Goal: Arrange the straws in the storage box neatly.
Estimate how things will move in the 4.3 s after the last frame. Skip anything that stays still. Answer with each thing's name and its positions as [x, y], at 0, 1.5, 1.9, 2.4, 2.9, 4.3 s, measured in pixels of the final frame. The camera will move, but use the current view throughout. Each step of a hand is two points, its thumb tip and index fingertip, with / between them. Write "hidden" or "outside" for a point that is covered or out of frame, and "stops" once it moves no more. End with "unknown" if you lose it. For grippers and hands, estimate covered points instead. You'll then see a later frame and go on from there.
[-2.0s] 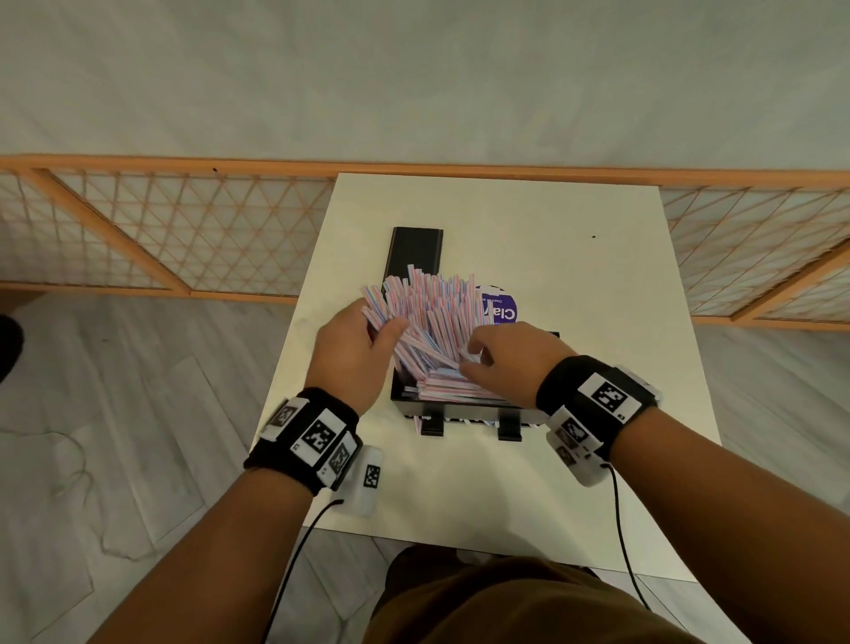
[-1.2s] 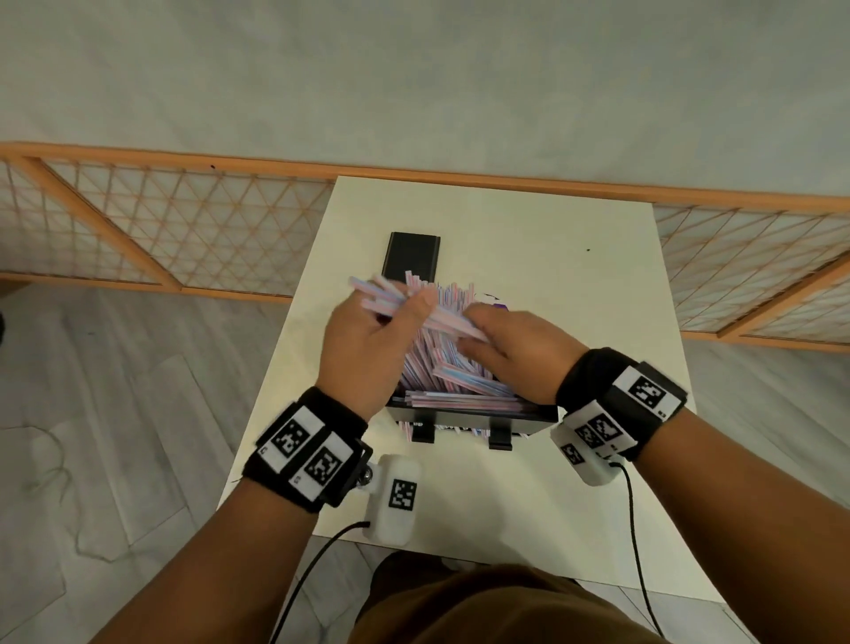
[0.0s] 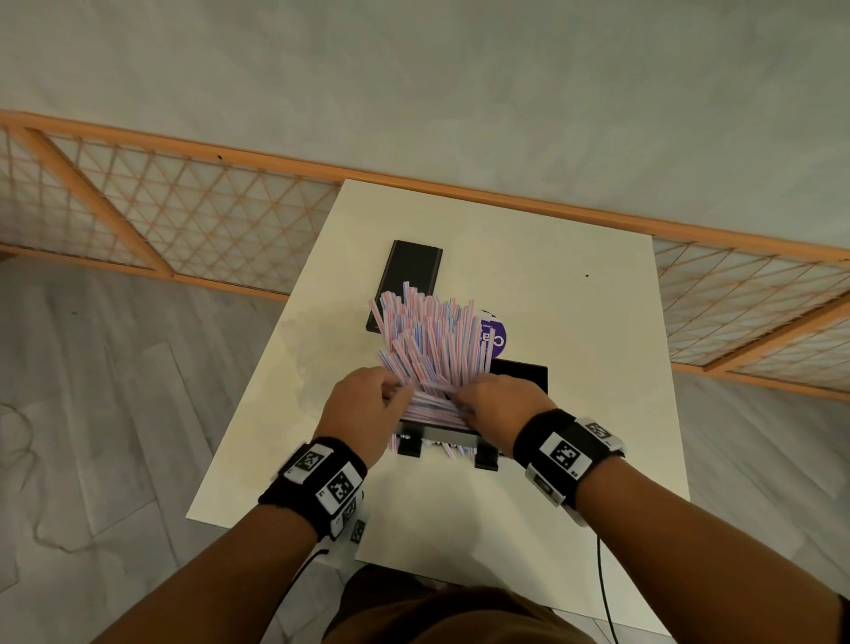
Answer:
left hand: [409, 384]/[400, 388] [422, 404]/[413, 413] [451, 427]/[444, 430] [453, 427]/[446, 432] [450, 420]/[451, 382] [441, 410]/[441, 384]
right hand: [459, 407]/[458, 404] [474, 370]/[464, 368] [511, 369]/[512, 372] [441, 383]/[453, 378] [486, 348]/[491, 359] [480, 369]/[495, 391]

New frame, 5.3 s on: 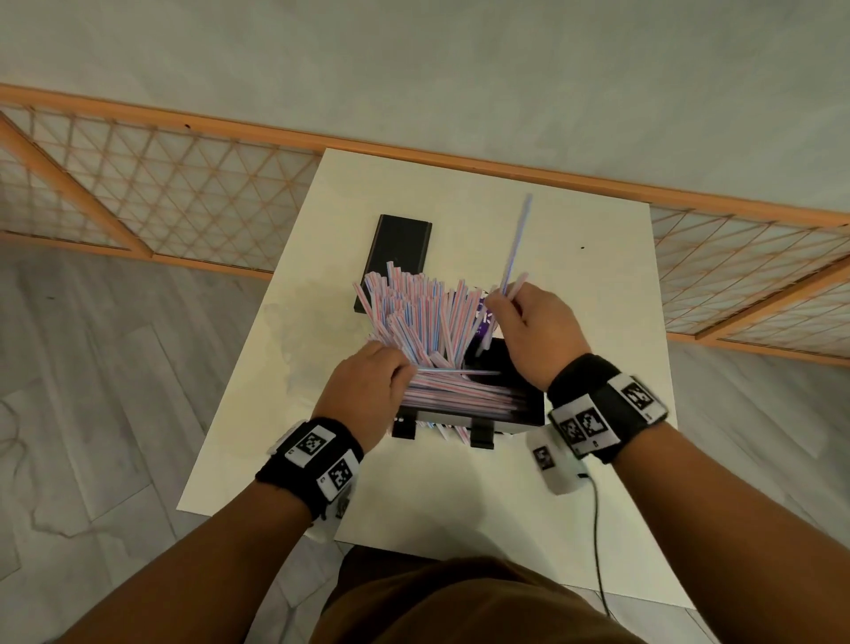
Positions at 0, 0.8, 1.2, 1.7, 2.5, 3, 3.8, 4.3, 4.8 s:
left hand: [409, 365]/[403, 376] [428, 396]/[387, 338] [424, 397]/[390, 353] [423, 402]/[391, 354] [415, 409]/[401, 360] [417, 408]/[400, 369] [387, 394]/[382, 368] [415, 398]/[422, 388] [412, 389]/[410, 394]
right hand: [495, 290]/[505, 322] [441, 378]/[451, 371] [460, 401]/[483, 399] [432, 411]/[445, 396] [435, 419]/[439, 392] [443, 406]/[447, 384] [422, 391]/[439, 387] [468, 416]/[471, 404] [462, 408]/[463, 393]

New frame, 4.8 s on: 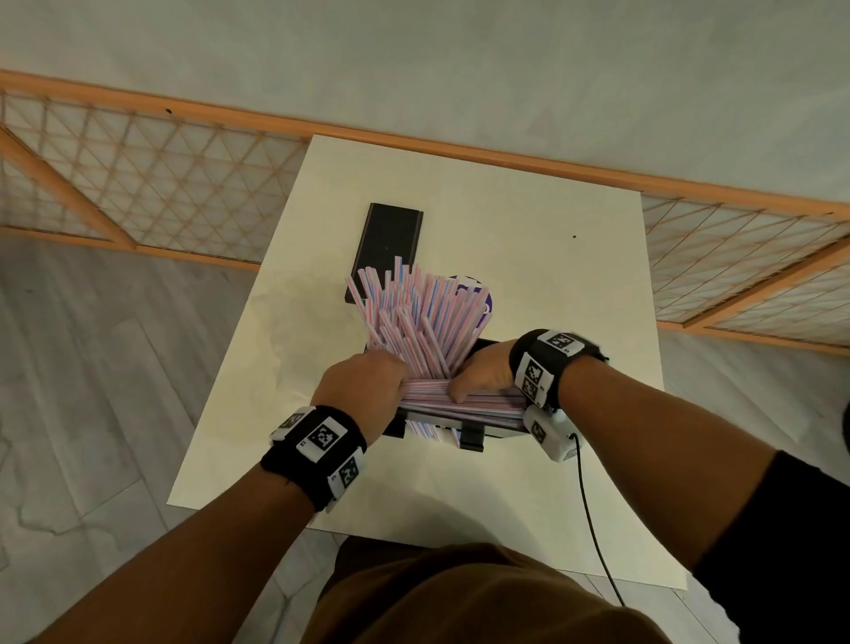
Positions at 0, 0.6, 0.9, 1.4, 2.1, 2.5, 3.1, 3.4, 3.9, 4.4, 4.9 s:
bunch of pink and blue striped straws: [426, 337] [431, 340] [432, 345] [431, 346] [435, 344] [434, 340] [441, 339] [444, 339] [430, 337] [421, 339] [429, 346]
left hand: [404, 379]/[402, 385] [409, 394]/[404, 384] [406, 383]/[398, 389] [406, 388]/[397, 401] [420, 388]/[412, 396] [437, 381]/[428, 384] [491, 357]/[476, 339] [457, 316]/[461, 340] [427, 322]/[423, 348] [397, 359]/[371, 349] [403, 370]/[391, 371]
right hand: [455, 398]/[456, 383] [465, 392]/[478, 398] [476, 360]/[489, 374] [531, 345]/[547, 342] [515, 324]/[524, 324] [494, 330]/[499, 336] [462, 292]/[460, 283] [442, 286]/[429, 240] [439, 371]/[452, 375] [449, 395]/[448, 372] [514, 431]/[524, 388]

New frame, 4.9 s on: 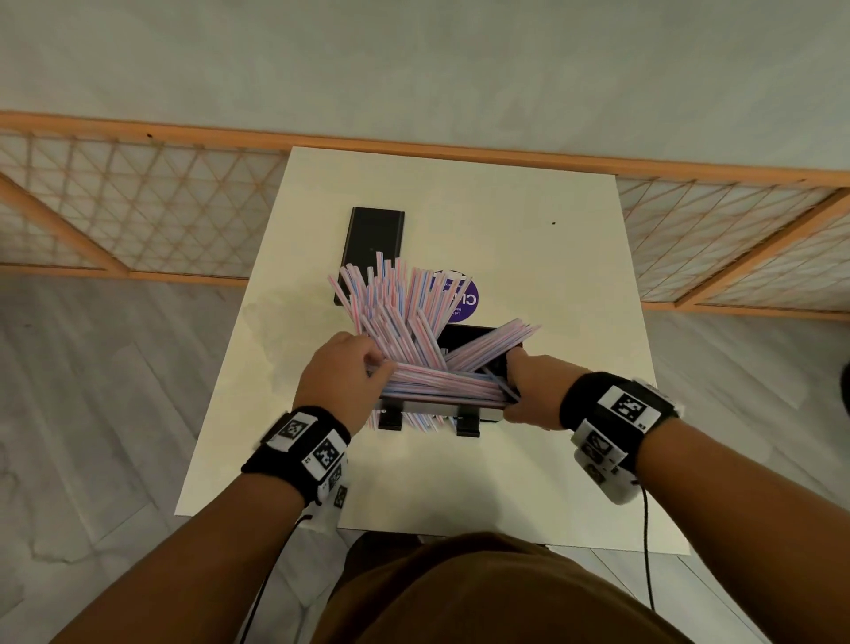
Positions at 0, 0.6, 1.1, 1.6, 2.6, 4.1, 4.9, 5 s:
bunch of pink and blue striped straws: [414, 336] [405, 324] [401, 318] [416, 317] [401, 340] [398, 333] stops
left hand: [391, 361]/[380, 363] [475, 366]/[467, 341] [483, 314]/[478, 319] [452, 273]/[460, 290] [379, 341]/[380, 347] [379, 363]/[364, 336] [407, 382]/[388, 368] [401, 371]/[391, 371]
right hand: [503, 410]/[510, 369] [501, 331]/[511, 323] [470, 301]/[488, 264] [448, 324]/[462, 326] [462, 318]/[447, 315] [428, 360]/[437, 369] [423, 396]/[441, 373] [431, 393]/[445, 371]

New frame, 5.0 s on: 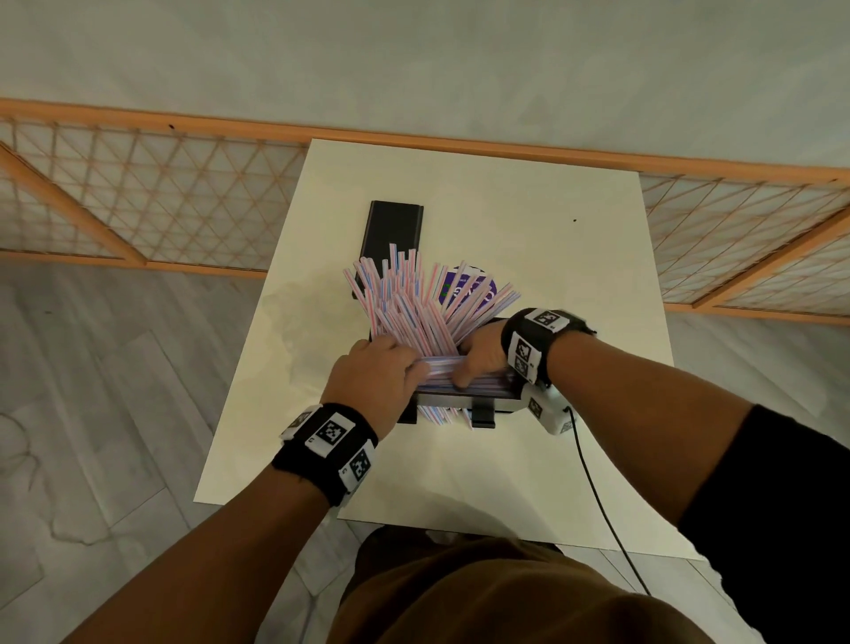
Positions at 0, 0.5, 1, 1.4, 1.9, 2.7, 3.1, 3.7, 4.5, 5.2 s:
left hand: [423, 366]/[413, 365] [420, 367]/[413, 359] [380, 337]/[372, 343] [401, 337]/[386, 342] [399, 342]/[384, 344] [422, 370]/[418, 375] [416, 357]/[408, 326] [403, 376]/[381, 344] [420, 361]/[387, 322] [434, 373]/[434, 367]
right hand: [452, 389]/[465, 368] [450, 382]/[469, 369] [459, 325]/[460, 333] [416, 337]/[423, 314] [430, 312]/[432, 298] [445, 226]/[452, 218] [432, 314]/[407, 305] [482, 357]/[479, 349] [462, 363]/[473, 360] [526, 323]/[524, 315]

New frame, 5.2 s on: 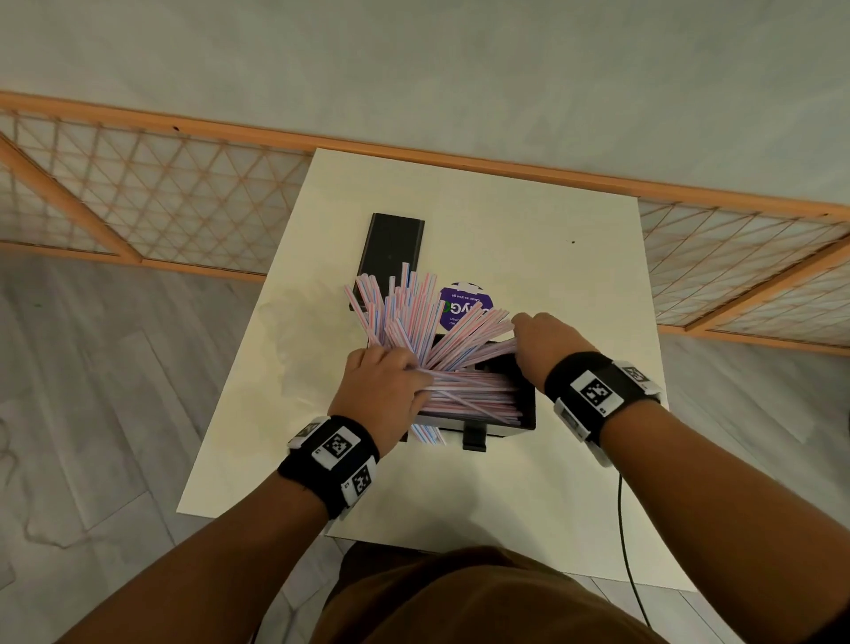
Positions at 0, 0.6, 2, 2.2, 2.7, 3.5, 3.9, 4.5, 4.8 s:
bunch of pink and blue striped straws: [430, 348] [425, 343] [424, 336] [412, 323] [401, 331] [413, 341] [420, 342] [410, 334] [421, 346]
left hand: [428, 393]/[429, 387] [430, 389]/[433, 377] [433, 391]/[426, 381] [427, 393]/[421, 380] [412, 393]/[399, 344] [420, 400]/[395, 336] [410, 398]/[404, 356] [430, 399]/[406, 345] [426, 398]/[417, 364]
right hand: [523, 346]/[521, 338] [467, 342]/[478, 340] [489, 328]/[477, 314] [444, 353]/[438, 345] [406, 383]/[399, 363] [436, 376]/[443, 374] [441, 392]/[443, 364] [437, 384]/[442, 368] [460, 372]/[463, 353]

